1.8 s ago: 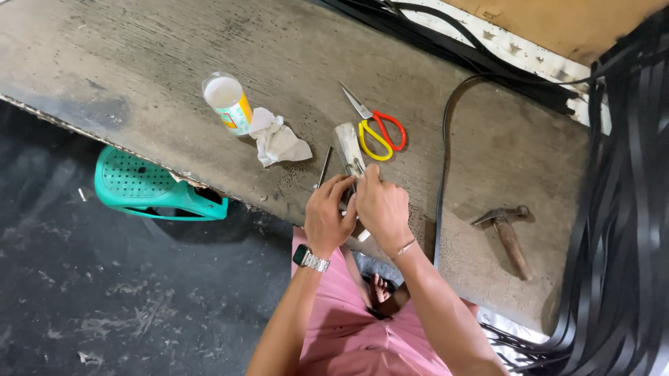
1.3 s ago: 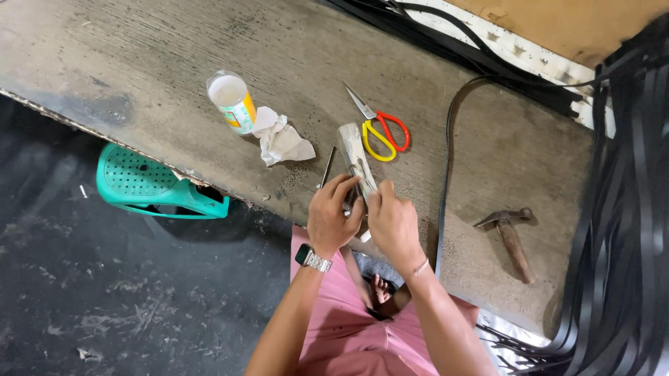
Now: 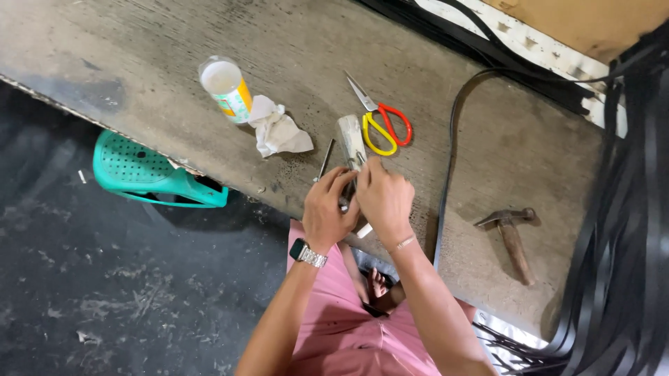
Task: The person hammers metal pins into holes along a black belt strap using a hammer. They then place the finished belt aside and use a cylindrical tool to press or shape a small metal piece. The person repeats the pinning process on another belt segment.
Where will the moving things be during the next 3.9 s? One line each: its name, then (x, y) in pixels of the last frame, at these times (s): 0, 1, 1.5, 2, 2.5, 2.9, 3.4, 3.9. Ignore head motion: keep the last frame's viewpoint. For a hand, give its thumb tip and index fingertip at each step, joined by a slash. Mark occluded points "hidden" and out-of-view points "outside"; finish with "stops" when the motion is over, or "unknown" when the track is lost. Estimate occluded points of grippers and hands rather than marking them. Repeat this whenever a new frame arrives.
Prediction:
thin metal punch rod: (363, 162) (366, 165) (367, 177) (385, 173) (430, 271) (458, 305) (470, 322) (448, 303)
left hand: (358, 192)/(355, 171) (357, 188)/(354, 173) (357, 187)/(355, 172) (356, 189)/(355, 176) (432, 273)/(436, 261) (470, 315)/(469, 304) (483, 331)/(484, 316) (449, 294)/(453, 284)
right hand: (364, 170)/(374, 182) (363, 168)/(371, 176) (366, 181)/(375, 189) (393, 177)/(385, 185) (434, 273)/(416, 282) (457, 304)/(439, 306) (469, 323)/(453, 317) (443, 313)/(447, 294)

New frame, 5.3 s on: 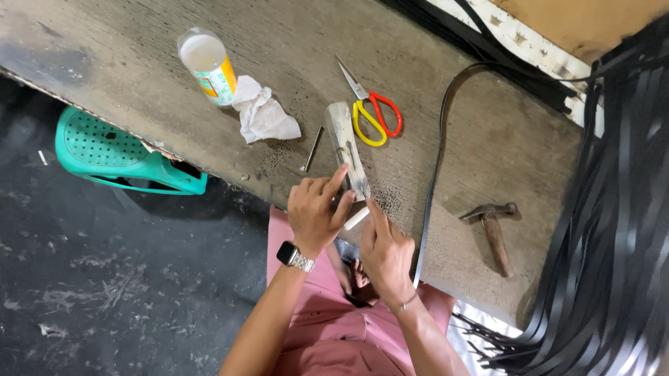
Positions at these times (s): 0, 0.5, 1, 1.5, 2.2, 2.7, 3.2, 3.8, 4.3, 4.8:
thin metal punch rod: (366, 197) (367, 195) (361, 184) (357, 166) (358, 163) (359, 177) (355, 162) (357, 159) (359, 176) (357, 157)
right hand: (379, 221)/(369, 199) (379, 213)/(369, 198) (374, 207)/(366, 192) (359, 190)/(357, 172) (357, 189)/(359, 175) (363, 193)/(358, 179) (362, 183)/(357, 165) (358, 181)/(359, 172) (362, 189)/(359, 178) (361, 173)/(357, 162)

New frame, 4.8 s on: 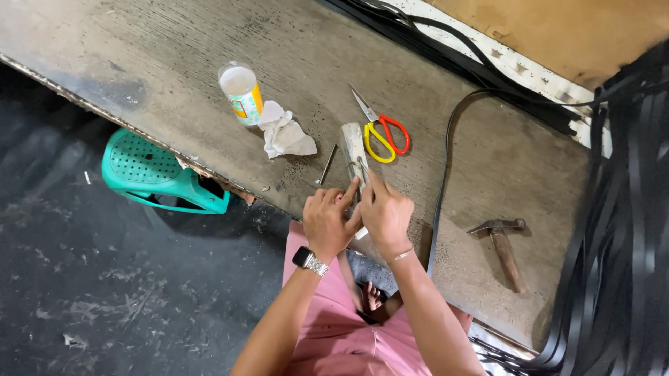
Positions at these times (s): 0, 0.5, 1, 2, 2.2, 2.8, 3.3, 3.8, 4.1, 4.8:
thin metal punch rod: (365, 169) (365, 188) (363, 170) (363, 172) (367, 190) (365, 182) (384, 209) (407, 240) (436, 293) (455, 326)
left hand: (360, 201)/(357, 181) (359, 202)/(357, 181) (359, 202)/(357, 182) (359, 202)/(356, 182) (360, 202)/(357, 184) (358, 201)/(357, 184) (359, 203)/(357, 186) (393, 237)/(397, 220) (442, 296)/(443, 285) (472, 338)/(469, 323)
right hand: (369, 184)/(365, 174) (373, 200)/(365, 187) (366, 189)/(367, 185) (364, 186)/(371, 195) (367, 204)/(372, 210) (367, 203)/(373, 204) (370, 203)/(374, 205) (417, 252)/(399, 264) (439, 299)/(417, 302) (455, 329)/(436, 345)

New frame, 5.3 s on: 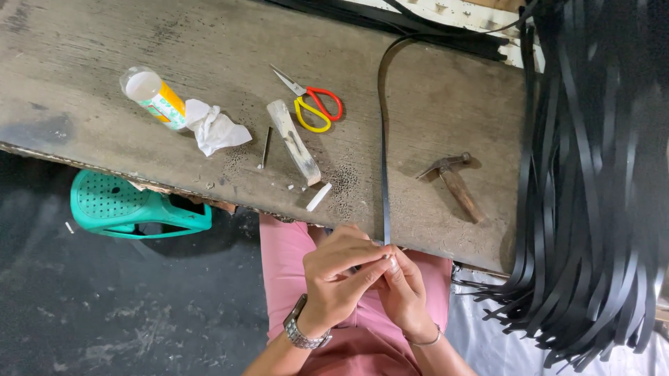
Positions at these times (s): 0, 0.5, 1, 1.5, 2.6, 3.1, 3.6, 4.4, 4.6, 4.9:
thin metal punch rod: (390, 261) (387, 257) (379, 253) (370, 250) (326, 212) (319, 203) (318, 206) (338, 213) (347, 218) (364, 228)
left hand: (391, 261)/(387, 250) (386, 270)/(383, 260) (383, 266)/(375, 257) (368, 248)/(359, 241) (319, 204)/(313, 202) (310, 193)/(309, 191) (307, 190)/(310, 184) (325, 203)/(327, 193) (333, 207)/(328, 187) (360, 220)/(355, 201)
right hand: (391, 262)/(377, 270) (388, 262)/(372, 256) (378, 266)/(360, 264) (371, 264)/(358, 258) (332, 232)/(326, 233) (326, 225)/(320, 224) (323, 222)/(322, 221) (342, 226)/(347, 218) (351, 229)/(356, 220) (360, 236)/(364, 230)

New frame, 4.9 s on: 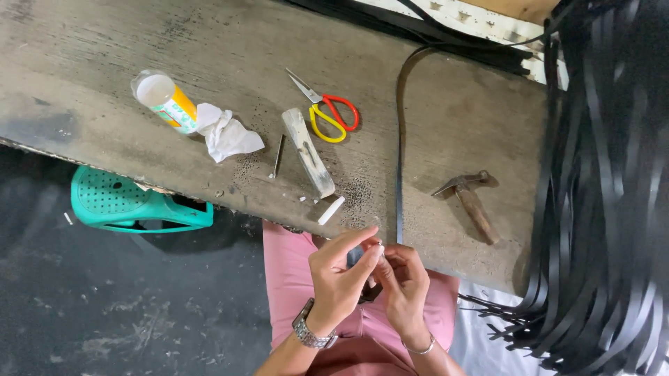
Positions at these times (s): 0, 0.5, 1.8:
thin metal punch rod: (382, 254) (423, 282) (393, 209)
left hand: (380, 248)/(375, 228) (392, 265)/(412, 258) (398, 219)/(398, 216)
right hand: (376, 260)/(380, 254) (414, 277)/(408, 272) (390, 245)/(402, 211)

